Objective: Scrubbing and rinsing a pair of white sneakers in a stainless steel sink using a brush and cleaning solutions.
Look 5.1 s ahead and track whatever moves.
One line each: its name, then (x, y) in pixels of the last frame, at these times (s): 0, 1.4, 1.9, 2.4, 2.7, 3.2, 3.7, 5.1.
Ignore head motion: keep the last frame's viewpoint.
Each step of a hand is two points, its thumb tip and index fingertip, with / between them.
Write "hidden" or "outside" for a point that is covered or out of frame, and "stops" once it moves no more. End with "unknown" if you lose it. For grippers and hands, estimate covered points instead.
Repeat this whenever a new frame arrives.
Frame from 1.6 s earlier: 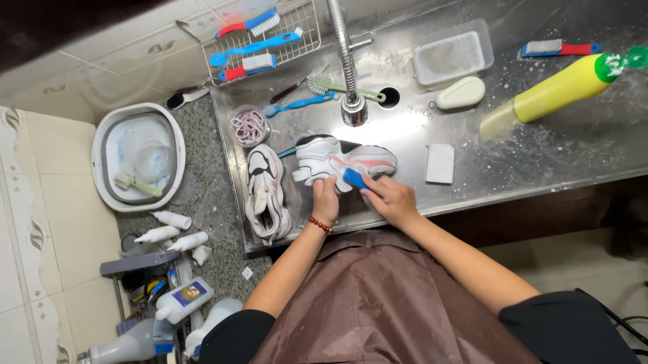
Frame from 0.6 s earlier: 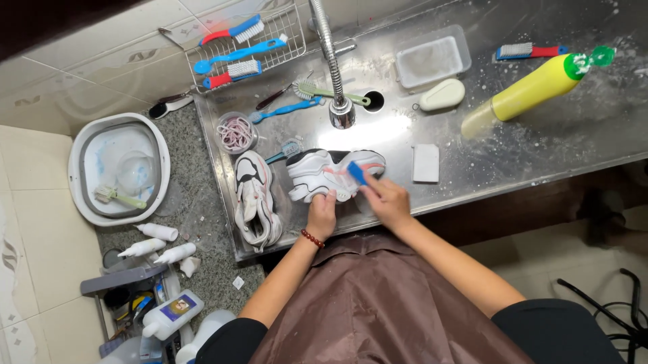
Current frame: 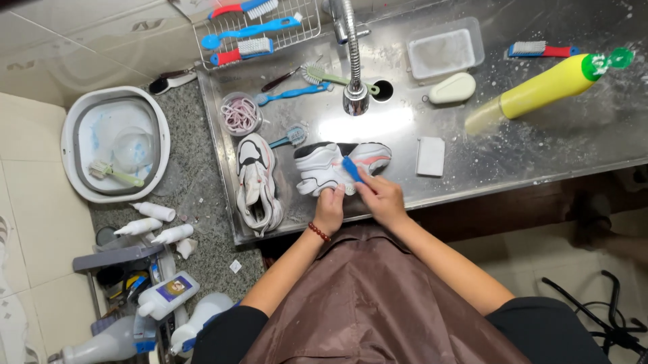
blue and red scrub brush: (357, 176) (381, 180) (380, 174) (363, 187) (356, 181) (372, 180) (362, 181) (373, 181)
right hand: (356, 191)/(356, 174) (380, 189)/(381, 174) (377, 187)/(376, 171) (366, 193)/(364, 176) (359, 188)/(357, 171) (377, 186)/(380, 171) (370, 189)/(370, 173) (382, 188)/(380, 173)

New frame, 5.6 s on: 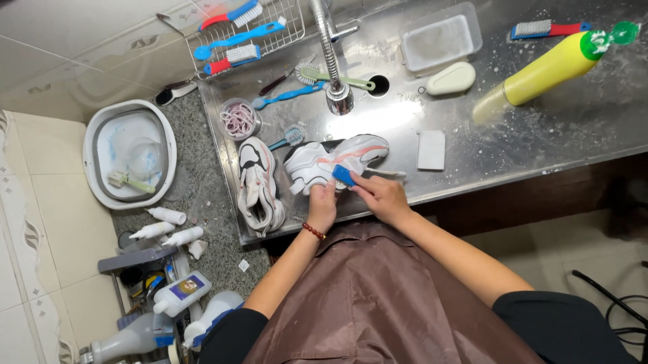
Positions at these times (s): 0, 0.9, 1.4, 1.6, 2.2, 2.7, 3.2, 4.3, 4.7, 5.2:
white sneaker with pink stripes: (333, 162) (337, 166) (324, 161) (323, 164) (343, 164) (350, 161) (344, 166) (340, 164) (328, 165) (329, 168)
blue and red scrub brush: (351, 181) (355, 179) (401, 160) (420, 160) (391, 152) (383, 165) (443, 53) (358, 140) (334, 154) (327, 161)
left hand: (333, 182)/(340, 195) (338, 184)/(336, 198) (321, 179)/(325, 181) (310, 180)/(314, 166) (332, 200)/(334, 193) (335, 187)/(340, 170) (338, 177)/(333, 159) (326, 164)/(333, 152) (305, 161)/(325, 150) (285, 154)/(327, 149)
right hand: (363, 184)/(361, 170) (357, 187)/(352, 172) (400, 169)/(402, 155) (419, 167)/(420, 152) (388, 152)/(383, 168) (358, 180)/(360, 163) (432, 65)/(450, 46) (366, 146)/(360, 134) (338, 169)/(333, 157) (331, 174)/(327, 161)

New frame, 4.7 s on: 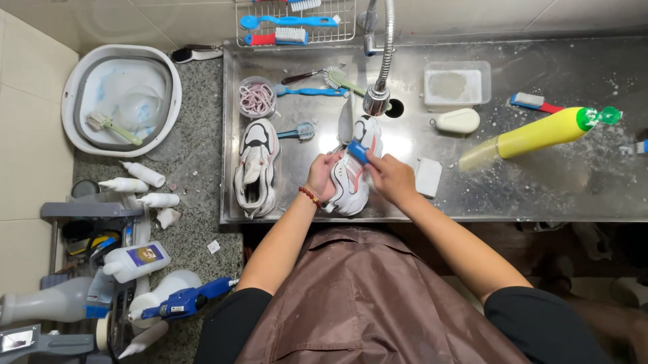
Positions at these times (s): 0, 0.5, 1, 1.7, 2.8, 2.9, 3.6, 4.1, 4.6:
white sneaker with pink stripes: (353, 168) (354, 171) (357, 172) (352, 168) (355, 175) (358, 176) (358, 180) (360, 180) (363, 183)
blue and red scrub brush: (366, 159) (357, 163) (353, 173) (348, 186) (368, 167) (360, 185) (375, 177) (374, 167) (365, 179)
left hand: (332, 158)/(354, 153) (316, 145)/(356, 153) (311, 145)/(355, 157) (316, 141)/(349, 148) (331, 144)/(361, 156) (331, 146)/(358, 157) (331, 148)/(359, 158) (338, 149)/(366, 164) (343, 148)/(367, 165)
right hand: (365, 174)/(364, 162) (358, 176)/(357, 164) (361, 176)/(358, 162) (356, 191)/(355, 176) (373, 177)/(359, 176) (374, 178)/(360, 175) (378, 180)/(368, 177) (375, 180)/(364, 175) (373, 172)/(365, 174)

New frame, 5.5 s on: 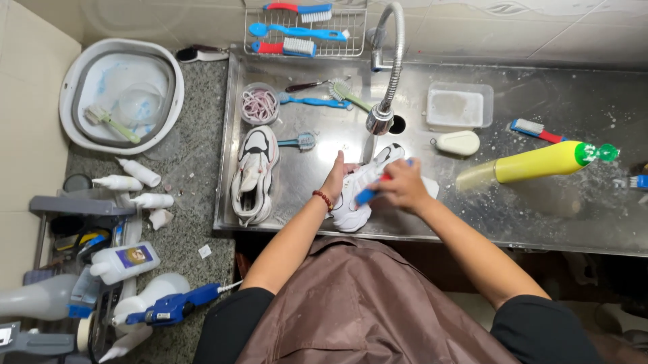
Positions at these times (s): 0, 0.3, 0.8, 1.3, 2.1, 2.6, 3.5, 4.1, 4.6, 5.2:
white sneaker with pink stripes: (364, 188) (366, 186) (370, 177) (369, 182) (371, 176) (367, 173) (365, 175) (363, 174) (362, 182) (360, 189)
blue and red scrub brush: (377, 187) (385, 170) (380, 192) (376, 171) (372, 176) (371, 185) (383, 174) (379, 173) (375, 167) (364, 175)
left hand: (340, 149)/(368, 167) (341, 151)/(366, 167) (345, 147)/(372, 162) (350, 151)/(372, 164) (348, 148)/(375, 161) (342, 141)/(376, 159) (346, 154)/(352, 166) (339, 171)/(344, 163) (342, 182)/(343, 174) (343, 173)/(346, 169)
right hand: (388, 185)/(378, 179) (381, 185)/(373, 171) (378, 198)/(383, 183) (371, 183)/(375, 169) (376, 184)/(379, 171) (377, 190)/(379, 176) (379, 190)/(377, 178) (385, 180)/(368, 174) (380, 176)/(366, 171) (367, 187)/(352, 182)

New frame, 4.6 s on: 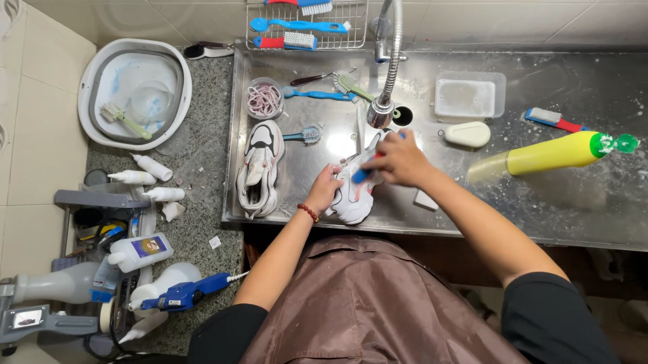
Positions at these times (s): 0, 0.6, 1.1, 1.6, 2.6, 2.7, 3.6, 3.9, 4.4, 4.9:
white sneaker with pink stripes: (362, 180) (360, 187) (357, 189) (358, 191) (358, 194) (359, 193) (356, 191) (356, 192) (361, 191) (364, 193)
blue and red scrub brush: (372, 166) (361, 175) (362, 173) (372, 175) (344, 199) (374, 183) (377, 178) (374, 182) (418, 186) (373, 199)
left hand: (342, 181)/(343, 172) (343, 172)/(346, 168) (346, 169)/(346, 170) (343, 168)/(345, 171) (347, 169)/(346, 172) (345, 169)/(344, 171) (347, 170)/(345, 171) (346, 170)/(344, 170) (353, 176)/(354, 169) (355, 179)/(359, 174)
right hand: (377, 176)/(363, 171) (365, 187)/(350, 181) (364, 186)/(350, 181) (371, 182)/(360, 175) (357, 202)/(345, 193) (374, 192)/(363, 183) (377, 187)/(366, 179) (377, 190)/(365, 183) (419, 190)/(420, 179) (375, 202)/(380, 191)

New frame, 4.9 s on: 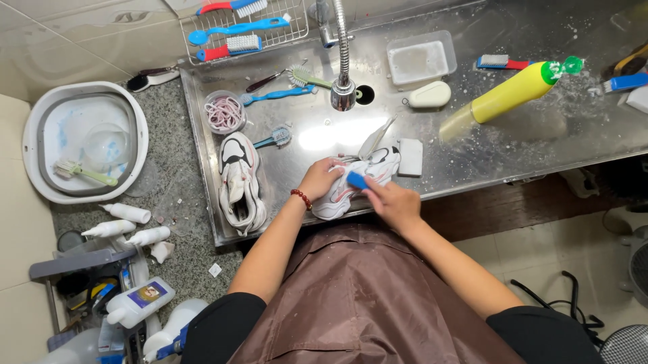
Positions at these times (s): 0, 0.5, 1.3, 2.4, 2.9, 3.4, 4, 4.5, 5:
white sneaker with pink stripes: (354, 182) (353, 180) (348, 161) (351, 162) stops
blue and red scrub brush: (366, 186) (360, 181) (350, 179) (374, 158) (368, 156) (360, 172) (369, 150) (356, 166) (373, 150)
left hand: (342, 171)/(344, 165) (341, 168)/(346, 165) (319, 159)/(329, 155) (328, 160)/(337, 153) (333, 163)/(343, 154) (332, 160)/(340, 153) (332, 159)/(341, 152) (333, 151)/(344, 148) (316, 150)/(346, 149)
right hand: (368, 188)/(370, 176) (365, 182)/(369, 167) (346, 188)/(353, 173) (369, 162)/(376, 146) (361, 167)/(365, 154) (357, 180)/(362, 165) (364, 156)/(369, 143) (356, 169)/(360, 154) (364, 167)/(363, 154)

